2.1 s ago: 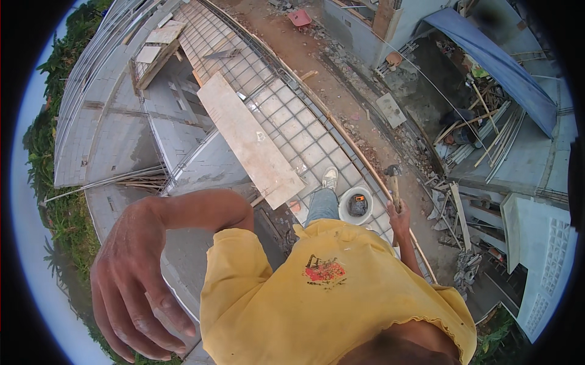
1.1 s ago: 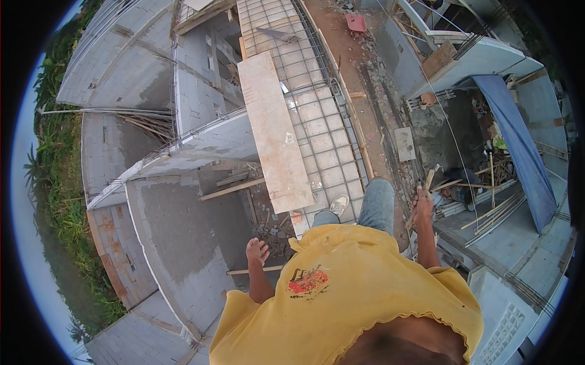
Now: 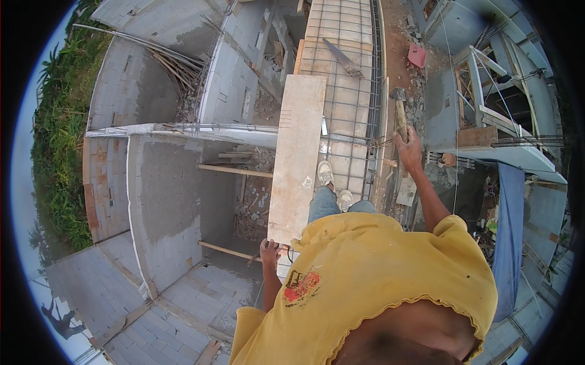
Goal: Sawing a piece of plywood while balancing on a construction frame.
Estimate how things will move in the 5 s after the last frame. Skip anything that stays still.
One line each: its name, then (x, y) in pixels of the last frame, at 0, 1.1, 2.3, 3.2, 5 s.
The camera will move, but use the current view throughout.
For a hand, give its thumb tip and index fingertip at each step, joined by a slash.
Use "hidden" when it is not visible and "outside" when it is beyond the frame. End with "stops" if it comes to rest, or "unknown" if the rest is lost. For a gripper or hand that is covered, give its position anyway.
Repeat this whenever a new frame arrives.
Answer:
claw hammer with wooden handle: (400, 115) (375, 93) (338, 60) (286, 94) (265, 154)
left hand: (271, 239)/(266, 238) (298, 137)/(288, 144) (337, 164)/(338, 175) (313, 177)/(317, 177) (312, 175)/(314, 187)
right hand: (395, 135)/(399, 132) (378, 103)/(382, 106) (347, 62)/(348, 61) (295, 92)/(294, 89) (271, 153)/(266, 149)

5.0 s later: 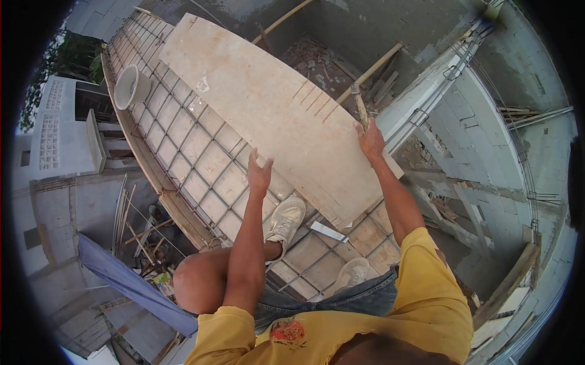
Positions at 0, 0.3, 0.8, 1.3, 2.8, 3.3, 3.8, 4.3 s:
claw hammer with wooden handle: (361, 108) (372, 122) (370, 105) (343, 129) (352, 27) (320, 101) (334, 137) (399, 87)
left hand: (273, 158)/(255, 148) (315, 195)/(303, 166) (329, 178)/(301, 146) (333, 185)/(304, 151) (326, 185)/(298, 152) (329, 181)/(301, 146) (324, 189)/(299, 153) (326, 177)/(300, 143)
right hand: (356, 119)/(369, 118) (366, 135)/(376, 133) (365, 131)/(375, 121) (343, 142)/(349, 146) (351, 46)/(355, 67) (322, 110)/(333, 121) (337, 149)/(347, 154) (350, 126)/(358, 132)

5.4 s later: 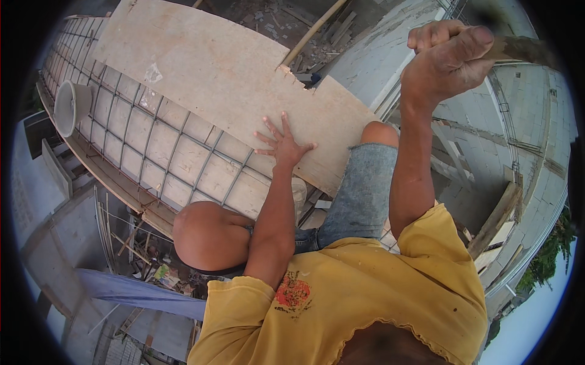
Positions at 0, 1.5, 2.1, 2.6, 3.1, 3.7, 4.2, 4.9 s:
claw hammer with wooden handle: (519, 49) (328, 78) (319, 105) (320, 108) (318, 104) (312, 105) (298, 101) (327, 81)
right hand: (446, 35)/(420, 45) (325, 111)/(327, 121) (326, 116)/(334, 112) (325, 109)/(331, 113) (327, 115)/(333, 120) (311, 93)/(317, 101) (301, 108)/(308, 117) (320, 98)/(324, 109)

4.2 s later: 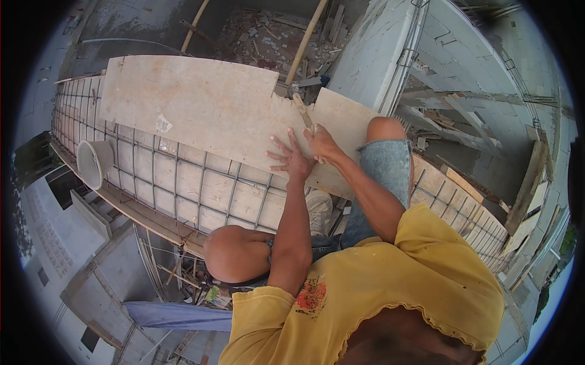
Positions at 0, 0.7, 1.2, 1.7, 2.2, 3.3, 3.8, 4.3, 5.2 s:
claw hammer with wooden handle: (304, 114) (326, 89) (333, 91) (321, 111) (314, 121) (306, 113) (308, 113) (332, 118) (367, 83)
left hand: (325, 146)/(290, 118) (330, 150)/(297, 121) (329, 152)/(291, 123) (328, 153)/(292, 124) (325, 132)/(289, 104) (324, 145)/(288, 118) (322, 154)/(288, 126) (329, 153)/(293, 123) (325, 149)/(290, 121)
right hand: (309, 121)/(318, 127) (323, 108)/(330, 116) (338, 106)/(345, 114) (329, 132)/(336, 135) (320, 135)/(328, 135) (307, 114)/(313, 127) (309, 115)/(313, 127) (340, 126)/(351, 131) (370, 96)/(363, 108)

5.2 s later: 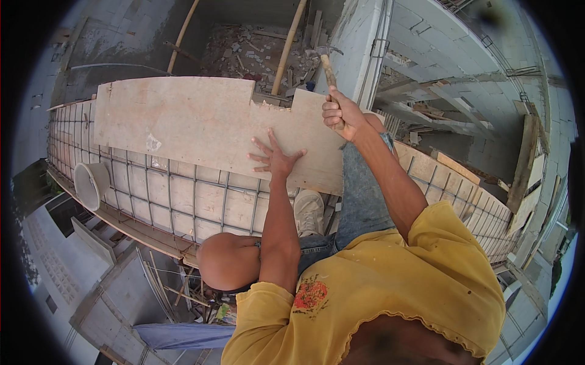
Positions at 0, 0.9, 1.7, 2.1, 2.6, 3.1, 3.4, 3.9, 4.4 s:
claw hammer with wooden handle: (330, 79) (407, 203) (407, 203) (407, 203) (407, 203) (407, 203) (407, 203) (407, 203) hidden
long plywood board: (218, 126) (244, 138) (264, 150) (261, 157) (254, 143) (193, 154) (134, 178) hidden hidden
left hand: (304, 153)/(266, 131) (252, 133)/(259, 102) (239, 140)/(234, 121) (232, 156)/(241, 134) (245, 148)/(253, 136) (233, 169)/(233, 134) (252, 167)/(241, 121) unknown
right hand: (334, 92)/(330, 104) (423, 219)/(430, 209) (370, 145)/(367, 124) (382, 173)/(383, 163) (382, 162)/(384, 150) (381, 161)/(375, 146) (386, 160)/(381, 144) unknown

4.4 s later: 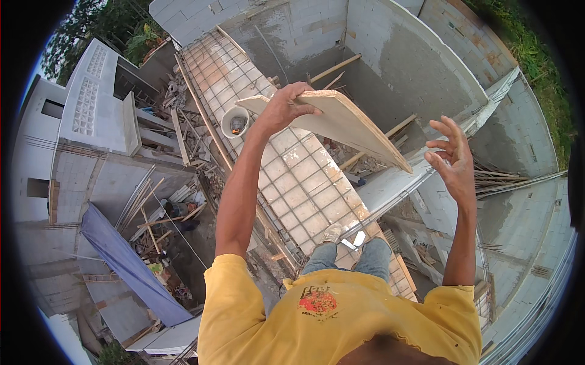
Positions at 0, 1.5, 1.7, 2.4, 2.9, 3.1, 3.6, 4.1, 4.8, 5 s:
long plywood board: (327, 119) (241, 21) (244, 14) (222, 11) outside outside (245, 16) (237, 19) (253, 40) (257, 45)
left hand: (322, 114)/(317, 99) (171, 6)/(177, 2) outside outside outside outside outside (213, 7)/outside (234, 23)/(238, 21) (239, 28)/(243, 27)
right hand: (422, 158)/(437, 121) (249, 81)/(258, 75) (250, 80)/(257, 77) (244, 69)/(251, 67) (254, 34)/(261, 30) (264, 28)/(273, 24) (268, 31)/(274, 27) (264, 50)/(270, 47) (277, 68)/(281, 65) (280, 72)/(284, 70)

